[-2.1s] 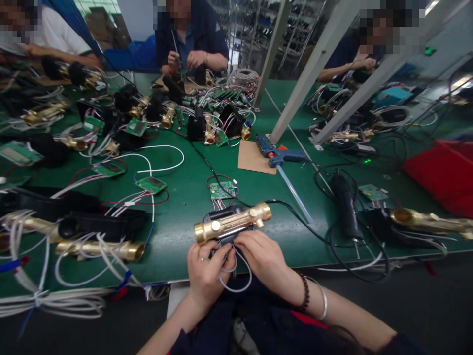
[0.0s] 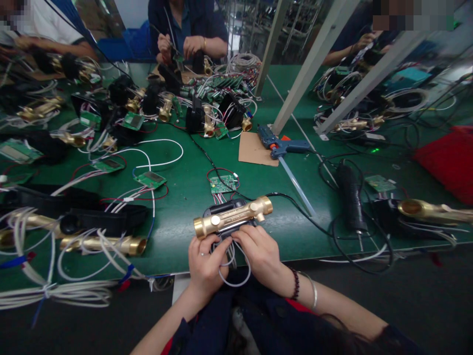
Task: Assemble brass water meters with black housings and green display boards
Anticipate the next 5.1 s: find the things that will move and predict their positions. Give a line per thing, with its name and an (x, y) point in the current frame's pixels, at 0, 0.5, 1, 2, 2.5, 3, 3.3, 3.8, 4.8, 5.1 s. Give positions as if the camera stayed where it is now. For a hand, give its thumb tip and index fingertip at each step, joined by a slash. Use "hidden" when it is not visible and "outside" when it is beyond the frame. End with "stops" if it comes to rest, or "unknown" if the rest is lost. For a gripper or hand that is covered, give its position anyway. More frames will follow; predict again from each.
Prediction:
black electric screwdriver: (351, 199) (351, 199) (352, 182) (295, 215) (286, 215) (316, 185) (327, 175) (305, 206) stops
left hand: (217, 246)/(229, 240) (218, 245)/(227, 238) (217, 244)/(228, 239) (220, 253)/(230, 241) (220, 252)/(230, 241) (221, 251)/(229, 241) (204, 255)/(220, 246) (223, 234)/(215, 212) (220, 235)/(218, 215) (217, 236)/(217, 214)
right hand: (237, 238)/(231, 238) (254, 246)/(240, 238) (343, 196)/(353, 182) (255, 219)/(266, 198) (250, 219)/(261, 199) unknown

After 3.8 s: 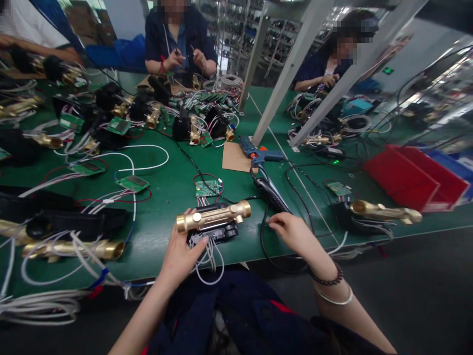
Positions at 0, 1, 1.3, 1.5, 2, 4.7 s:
brass water meter with black housing and wired green board: (214, 218) (215, 219) (217, 218) (218, 218) (218, 218) (193, 214)
black electric screwdriver: (275, 201) (275, 201) (275, 201) (275, 201) (269, 200) (295, 207)
left hand: (204, 235)/(197, 215) (201, 236)/(200, 217) (198, 237)/(199, 217) (198, 238)/(199, 215) (201, 236)/(199, 216) (172, 219)/(175, 213)
right hand: (272, 221)/(268, 222) (260, 226)/(258, 230) (213, 240)/(209, 246) (208, 239)/(203, 243) (265, 213)/(260, 200) (268, 214)/(267, 204)

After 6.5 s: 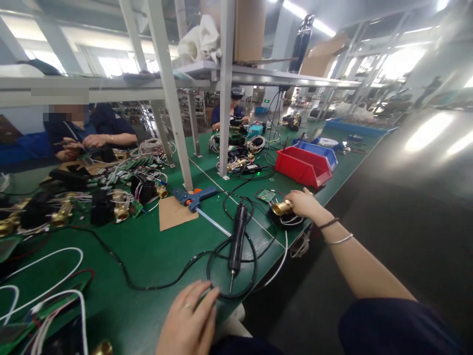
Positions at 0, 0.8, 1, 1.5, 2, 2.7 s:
brass water meter with black housing and wired green board: (290, 207) (358, 281) (342, 317) (197, 325) (191, 323) (181, 305)
left hand: (208, 313)/(218, 292) (287, 233)/(314, 254) (261, 234)/(273, 241) (175, 267)/(166, 260) (173, 266)/(163, 256) outside/(154, 328)
right hand: (292, 207)/(287, 206) (373, 279)/(336, 267) (359, 335)/(312, 316) (183, 335)/(182, 339) (174, 332)/(173, 336) (194, 330)/(198, 336)

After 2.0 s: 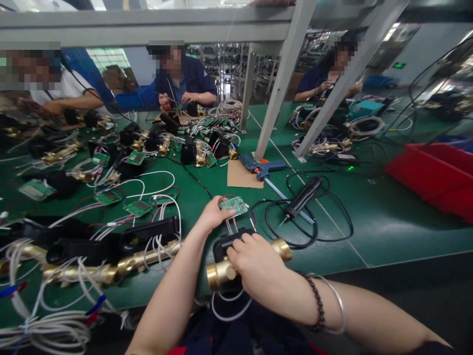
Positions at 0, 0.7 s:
brass water meter with black housing and wired green board: (245, 261) (240, 244)
left hand: (234, 213)/(228, 203) (226, 279)/(216, 247)
right hand: (235, 258)/(233, 260) (254, 268)/(252, 273)

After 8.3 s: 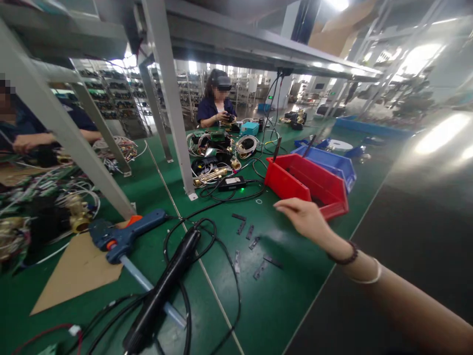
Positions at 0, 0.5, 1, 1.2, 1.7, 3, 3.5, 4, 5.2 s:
small black plastic clip: (237, 261) (237, 261) (232, 283) outside hidden outside hidden hidden hidden
right hand: (283, 203)/(279, 204) (267, 238)/(258, 236) (227, 297)/(230, 295) outside unknown

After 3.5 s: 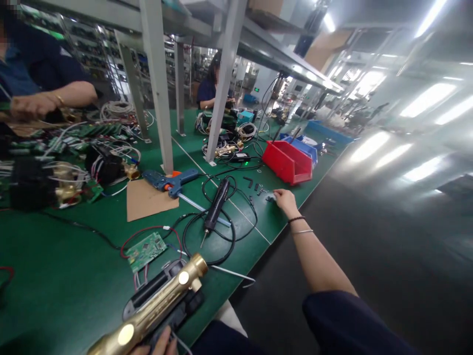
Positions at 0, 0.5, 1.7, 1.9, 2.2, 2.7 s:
brass water meter with black housing and wired green board: (162, 308) (159, 311) (166, 305) (166, 303) (167, 304) (173, 297)
black electric screwdriver: (217, 205) (217, 205) (217, 205) (218, 206) (236, 198) hidden
right hand: (270, 187)/(272, 187) (266, 187)/(266, 189) (219, 249)/(216, 240) (215, 205)/(228, 192) (230, 193)/(225, 191) unknown

